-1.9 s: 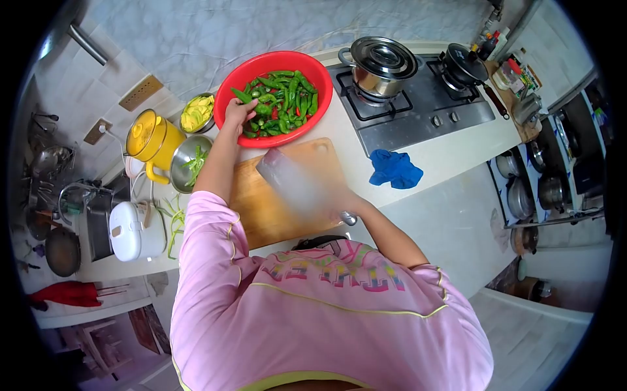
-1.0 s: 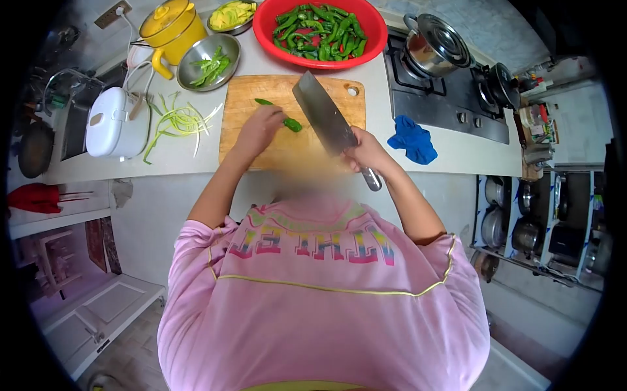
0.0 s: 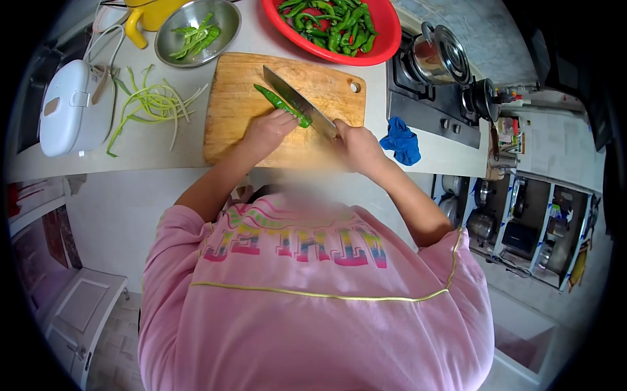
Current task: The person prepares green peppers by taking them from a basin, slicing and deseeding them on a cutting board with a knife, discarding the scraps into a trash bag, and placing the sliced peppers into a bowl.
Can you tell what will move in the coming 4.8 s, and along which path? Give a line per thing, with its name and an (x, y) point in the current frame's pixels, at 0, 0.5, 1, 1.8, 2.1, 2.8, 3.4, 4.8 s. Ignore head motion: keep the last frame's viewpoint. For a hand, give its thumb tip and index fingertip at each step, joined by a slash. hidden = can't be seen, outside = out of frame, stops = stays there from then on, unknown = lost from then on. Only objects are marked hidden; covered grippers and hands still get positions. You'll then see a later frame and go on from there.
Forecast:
steel cleaver: (302, 104) (320, 100) (311, 107) (310, 105) (285, 92) (309, 106) (312, 92) (303, 85)
green pepper: (282, 105) (293, 103) (293, 103) (289, 99) (283, 97) (287, 98) (294, 105) (297, 108)
left hand: (287, 128)/(296, 122) (303, 125)/(309, 120) (300, 125)/(307, 120) (300, 124)/(307, 119) (298, 125)/(308, 120) (297, 120)/(303, 117) (285, 121)/(294, 115) (298, 122)/(300, 119)
right hand: (336, 141)/(336, 130) (353, 143)/(352, 134) (351, 148)/(349, 139) (345, 146)/(344, 138) (318, 128)/(316, 119) (335, 147)/(340, 144) (335, 137)/(338, 134) (323, 128)/(327, 127)

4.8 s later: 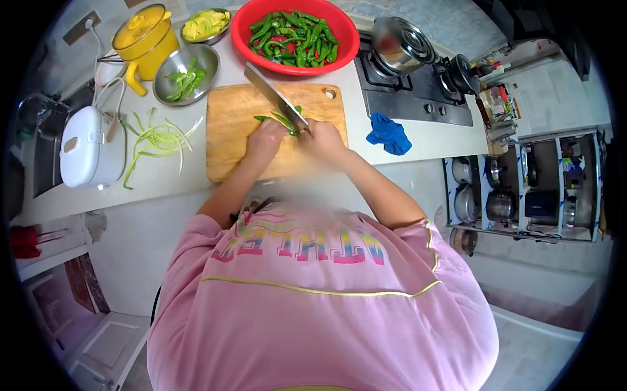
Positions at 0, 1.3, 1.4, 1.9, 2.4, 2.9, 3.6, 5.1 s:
steel cleaver: (278, 100) (276, 110) (279, 111) (280, 94) (272, 112) (290, 96) (343, 113) (330, 126)
green pepper: (279, 121) (284, 126) (284, 125) (278, 122) (281, 120) (283, 124) (295, 125) (294, 127)
left hand: (283, 134)/(284, 131) (269, 129)/(275, 124) (269, 129)/(275, 124) (260, 125)/(266, 121) (262, 125)/(267, 120) (269, 129)/(269, 127) (290, 117)/(291, 112) (289, 119)/(287, 118)
right hand: (304, 132)/(308, 131) (307, 139)/(312, 137) (309, 142)/(313, 140) (301, 132)/(304, 130) (305, 139)/(309, 135) (308, 135)/(309, 133) (347, 148)/(346, 150) (369, 146)/(367, 144)

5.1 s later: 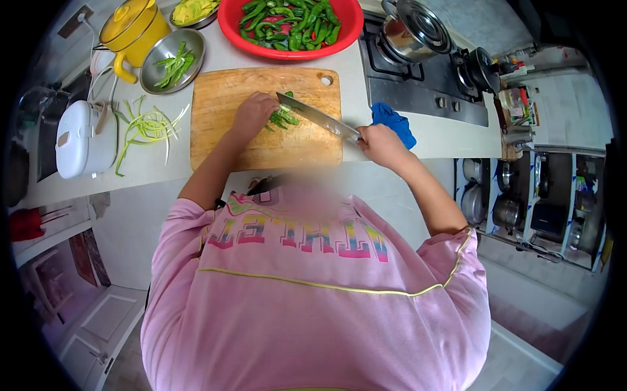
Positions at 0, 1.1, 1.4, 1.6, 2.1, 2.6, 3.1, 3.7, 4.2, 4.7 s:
steel cleaver: (319, 117) (315, 124) (315, 123) (310, 122) (324, 115) (341, 124) (334, 127) (337, 128) (340, 123) (344, 129)
green pepper: (282, 116) (278, 119) (277, 118) (276, 118) (273, 120) (264, 117) (259, 123) (177, 58) (180, 63) (180, 63)
left hand: (276, 108)/(275, 107) (271, 109)/(270, 106) (271, 109)/(270, 106) (271, 110)/(269, 107) (268, 109)/(265, 106) (254, 129)/(257, 110) (251, 129)/(254, 117) (176, 60)/(167, 49) (237, 125)/(233, 119) (279, 97)/(282, 89)
right hand: (362, 143)/(360, 140) (353, 154)/(358, 154) (354, 151)/(360, 151) (349, 149)/(354, 149) (353, 147)/(359, 149) (363, 160)/(365, 164) (354, 164)/(354, 166) (352, 167)/(351, 170) (353, 163)/(352, 164) (349, 166)/(347, 167)

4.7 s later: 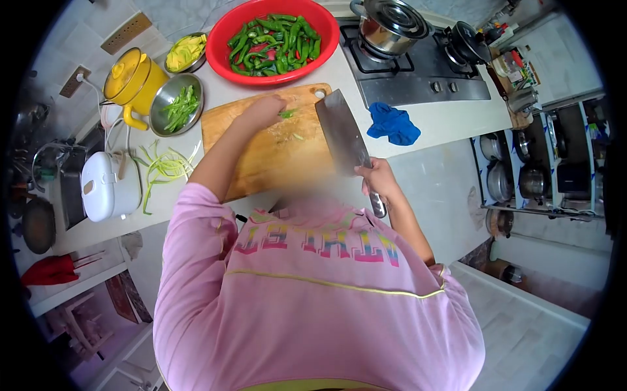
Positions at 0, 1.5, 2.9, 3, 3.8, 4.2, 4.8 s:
steel cleaver: (344, 135) (333, 136) (339, 139) (337, 141) (325, 125) (312, 124) (303, 126)
long green pepper: hidden hidden (282, 26) (274, 23) (254, 136) (251, 137) (257, 132)
curved green pepper: hidden hidden hidden hidden (238, 134) (228, 147) (264, 159)
left hand: (279, 119)/(279, 111) (284, 42)/(277, 29) (287, 36)/(288, 15) (282, 31)/(277, 10) (265, 150)/(280, 138) (252, 167)/(250, 149) (263, 145)/(263, 132)
right hand: (356, 169)/(355, 170) (344, 165)/(344, 168) (351, 163)/(351, 165) (351, 163)/(351, 165) (344, 158)/(342, 160) (336, 152)/(336, 155) (326, 153)/(325, 156)

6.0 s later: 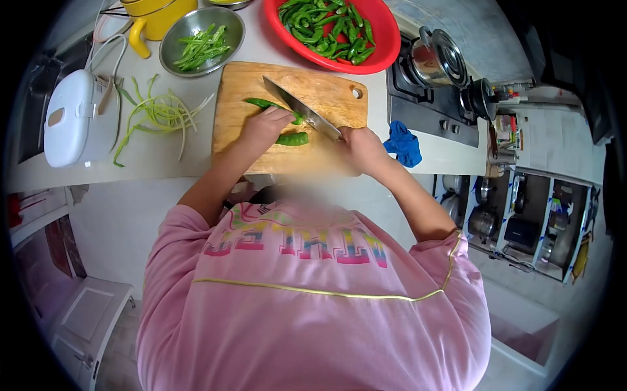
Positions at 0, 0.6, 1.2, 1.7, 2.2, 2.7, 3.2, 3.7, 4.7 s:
steel cleaver: (304, 109) (295, 106) (294, 104) (284, 95) (291, 104) (294, 91) (289, 105) (289, 89) (291, 94)
left hand: (281, 125)/(291, 118) (282, 123)/(290, 118) (280, 123)/(288, 118) (280, 122)/(290, 116) (279, 123)/(289, 117) (269, 122)/(279, 115) (277, 119)/(281, 116) (275, 119)/(280, 117) (262, 112)/(268, 104)
right hand: (339, 143)/(344, 141) (331, 142)/(336, 138) (330, 140)/(334, 138) (314, 130)/(317, 128) (327, 141)/(330, 138) (317, 137)/(320, 134) (320, 147)/(326, 144) (314, 133)/(321, 132) (318, 138)/(323, 135)

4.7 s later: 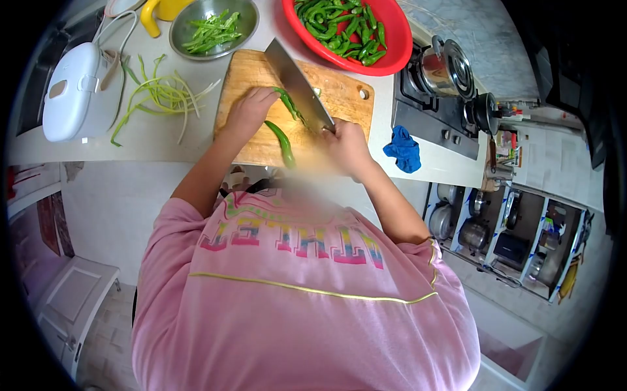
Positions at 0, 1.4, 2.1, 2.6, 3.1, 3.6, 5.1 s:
steel cleaver: (300, 88) (333, 84) (311, 93) (302, 106) (277, 113) stops
curved green pepper: (283, 142) (283, 142) (285, 138) (278, 143) (268, 139) (264, 141) (260, 143)
left hand: (268, 103)/(275, 95) (272, 127)/(281, 121) (270, 132)/(279, 123) (269, 138)/(276, 130) (268, 141)/(275, 132) stops
right hand: (323, 134)/(328, 132) (339, 130)/(339, 130) (330, 143)/(331, 143) (328, 151)/(332, 152) (319, 148)/(322, 147) (327, 150)/(330, 148) (321, 155)/(324, 151)

